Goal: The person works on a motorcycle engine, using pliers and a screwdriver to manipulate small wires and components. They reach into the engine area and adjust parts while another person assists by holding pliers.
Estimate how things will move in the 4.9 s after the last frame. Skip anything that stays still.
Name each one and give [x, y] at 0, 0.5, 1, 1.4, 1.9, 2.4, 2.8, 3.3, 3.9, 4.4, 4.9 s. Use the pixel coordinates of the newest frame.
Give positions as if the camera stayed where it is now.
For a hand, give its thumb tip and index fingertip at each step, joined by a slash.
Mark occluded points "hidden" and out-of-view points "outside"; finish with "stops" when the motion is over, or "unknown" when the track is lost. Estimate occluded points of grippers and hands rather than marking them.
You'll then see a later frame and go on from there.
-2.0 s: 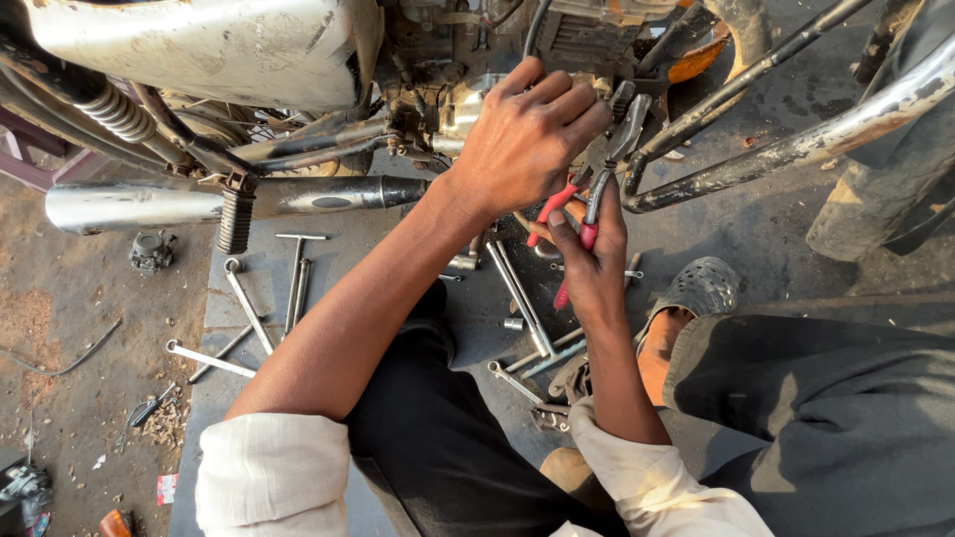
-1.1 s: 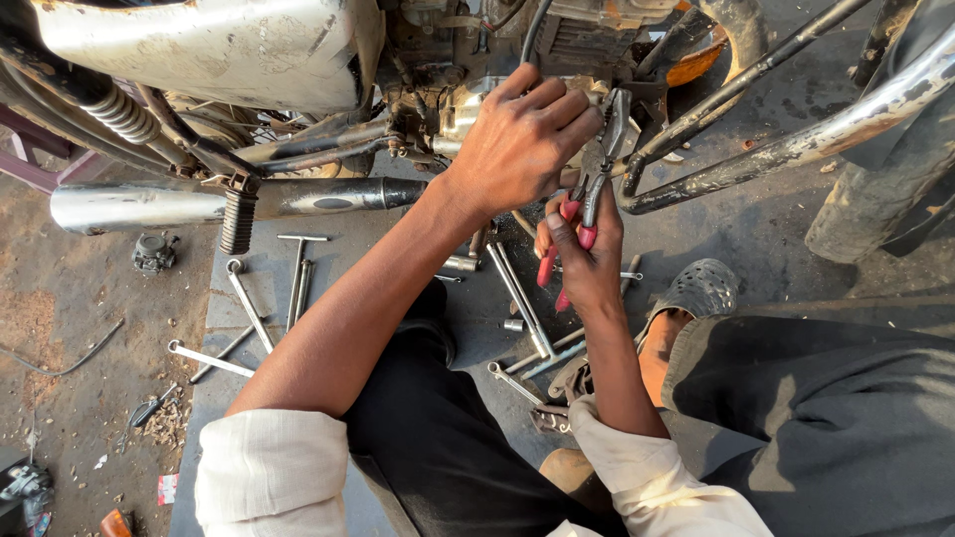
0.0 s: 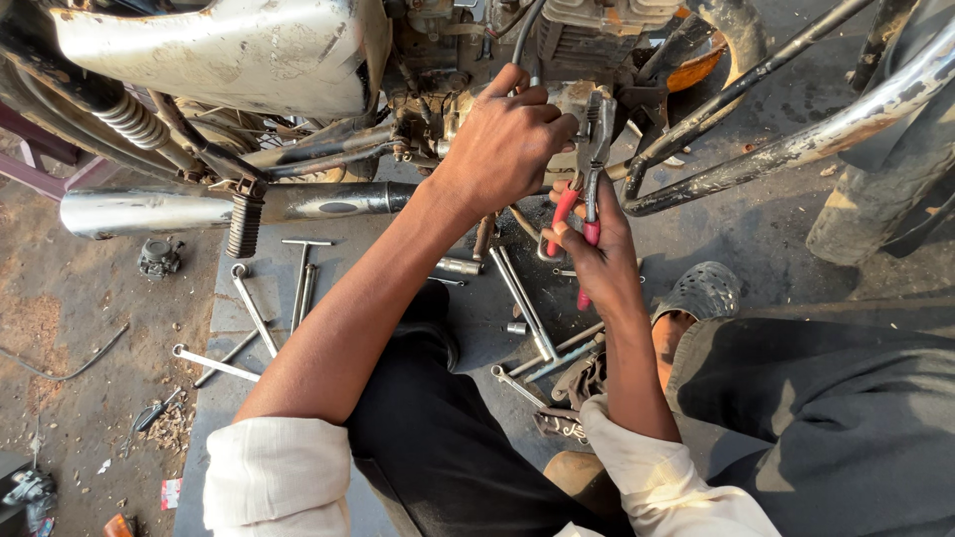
black control cable: [521, 45] [525, 44] [527, 44] [526, 48] [525, 46] [526, 47] [527, 52] [522, 50] [529, 57] [527, 57] [535, 61]
left hand: [548, 146]/[558, 132] [552, 142]/[565, 127] [561, 138]/[570, 126] [563, 143]/[571, 131] [570, 142]/[571, 126] [571, 141]/[570, 127] [575, 143]/[576, 130] [563, 138]/[570, 124] [585, 146]/[581, 131] [578, 142]/[582, 129] [583, 154]/[581, 134]
right hand: [552, 224]/[574, 166] [551, 229]/[575, 163] [551, 226]/[563, 176] [541, 219]/[554, 200] [551, 211]/[569, 163] [554, 214]/[564, 185] [554, 216]/[565, 188] [543, 223]/[568, 164] [541, 223]/[568, 172] [545, 226]/[566, 176] [553, 214]/[561, 181]

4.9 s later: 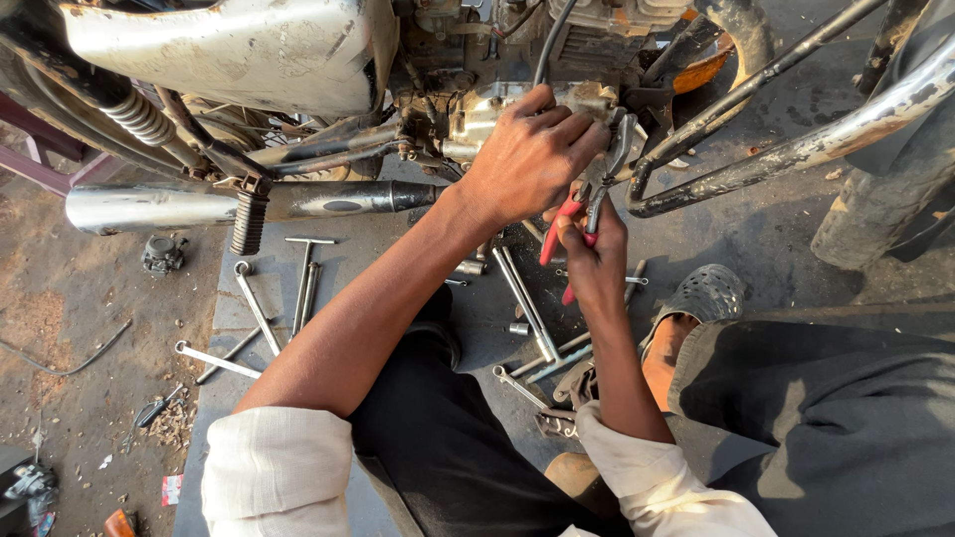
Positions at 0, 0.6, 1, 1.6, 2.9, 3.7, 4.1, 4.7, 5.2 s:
red-handled pliers: [592, 195] [599, 204] [594, 207] [572, 194] [590, 176] [580, 183] [587, 179] [587, 177] [644, 175]
black control cable: [543, 61] [553, 71] [540, 95] [525, 66] [540, 53] [534, 48] [536, 52] [554, 65] [557, 82]
left hand: [590, 155]/[589, 135] [598, 168]/[603, 145] [610, 202]/[578, 180] [578, 167]/[552, 147] [598, 126]/[570, 126] [561, 128]/[577, 111] [573, 126]/[574, 112] [577, 141]/[570, 129] [563, 174]/[579, 158]
right hand: [559, 215]/[567, 182] [546, 219]/[556, 213] [542, 228]/[562, 200] [530, 237]/[535, 234] [545, 231]/[580, 166] [544, 254]/[553, 188] [550, 249]/[568, 178] [543, 232]/[564, 177] [576, 206]/[625, 167]

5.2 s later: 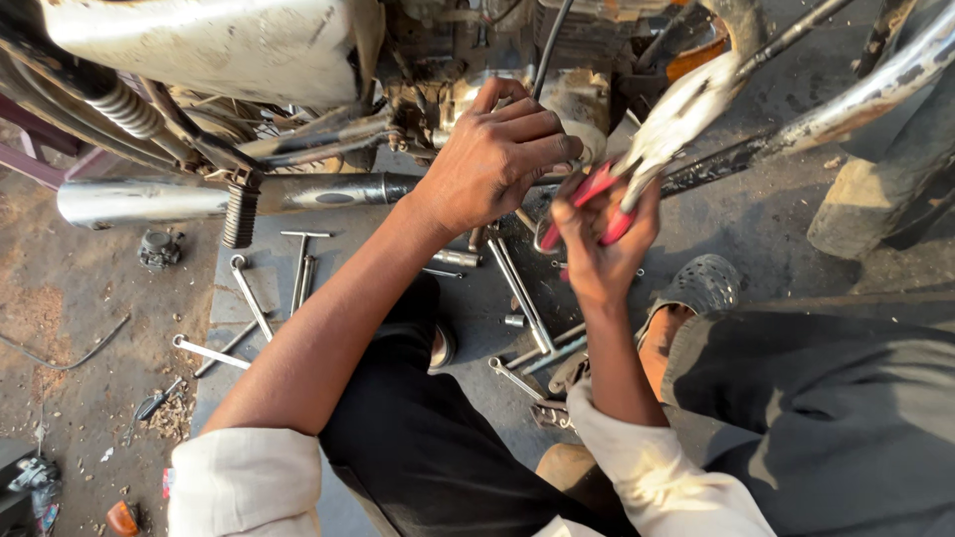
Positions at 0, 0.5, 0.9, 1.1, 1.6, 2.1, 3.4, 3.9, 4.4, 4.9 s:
red-handled pliers: [634, 167] [686, 165] [685, 165] [672, 158] [589, 185] [620, 180] [586, 175] [577, 184] [580, 179] [570, 190]
black control cable: [542, 72] [572, 91] [566, 92] [553, 89] [579, 72] [560, 74] [511, 47] [515, 52] [514, 52] [504, 64]
left hand: [551, 167]/[566, 150] [553, 180]/[581, 163] [559, 183]/[579, 159] [553, 185]/[571, 166] [556, 178]/[575, 162] [547, 168]/[558, 160] [546, 148]/[546, 128] [548, 147]/[553, 125] [548, 148]/[548, 129] [542, 148]/[558, 123]
right hand: [564, 200]/[615, 159] [592, 176]/[650, 147] [587, 182]/[654, 144] [585, 178]/[642, 148] [594, 201]/[573, 182] [584, 197]/[587, 180] [557, 244]/[588, 158] [551, 236]/[579, 158] [554, 234]/[575, 159] [530, 225]/[573, 163]

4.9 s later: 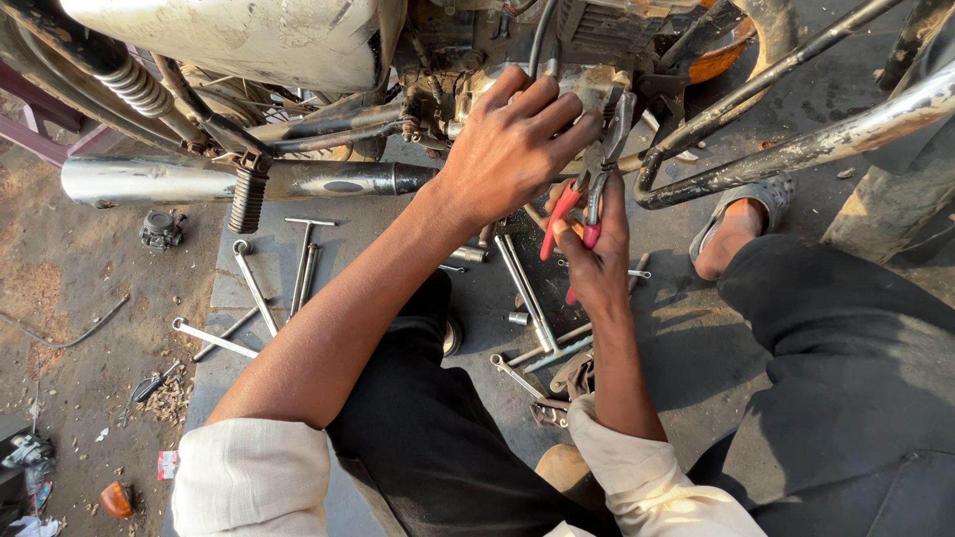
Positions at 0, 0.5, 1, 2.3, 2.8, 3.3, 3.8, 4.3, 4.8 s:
red-handled pliers: [592, 185] [591, 189] [568, 195] [585, 175] [586, 175] [586, 175] [591, 181] [583, 171] [592, 168]
black control cable: [536, 52] [539, 57] [533, 59] [534, 34] [542, 35] [540, 35] [545, 37] [532, 31] [544, 23]
left hand: [568, 140]/[586, 116] [568, 148]/[589, 123] [556, 148]/[571, 126] [573, 138]/[584, 110] [592, 134]/[586, 116] [577, 133]/[578, 116] [574, 137]/[581, 117] [575, 130]/[592, 110] [590, 127]/[597, 104]
right hand: [550, 219]/[596, 158] [551, 215]/[562, 195] [526, 244]/[531, 194] [543, 234]/[565, 166] [541, 238]/[569, 166] [548, 237]/[577, 162] [546, 229]/[570, 174] [551, 247]/[573, 163] [540, 236]/[577, 161]

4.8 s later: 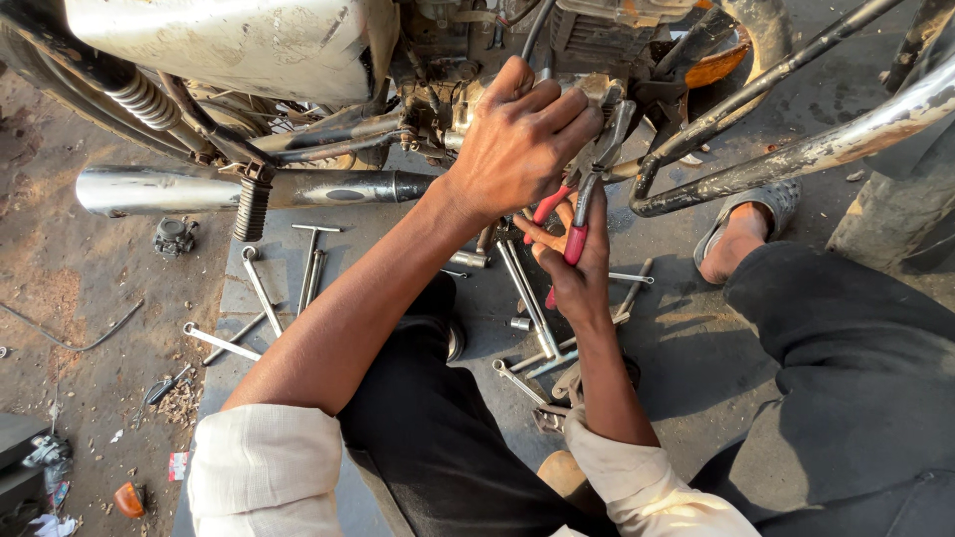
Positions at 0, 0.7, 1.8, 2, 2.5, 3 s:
red-handled pliers: [585, 179] [586, 180] [576, 208] [577, 201] [595, 177] [598, 168]
black control cable: [530, 40] [534, 43] [514, 63] [514, 59] [540, 58] [540, 57]
left hand: [578, 140]/[585, 117] [577, 138]/[581, 125] [550, 153]/[564, 120] [556, 142]/[571, 118] [596, 119]/[587, 119] [598, 111]/[578, 118]
right hand: [534, 246]/[570, 172] [544, 249]/[582, 168] [552, 274]/[549, 193] [551, 266]/[556, 185] [558, 235]/[581, 168] [556, 236]/[600, 151]

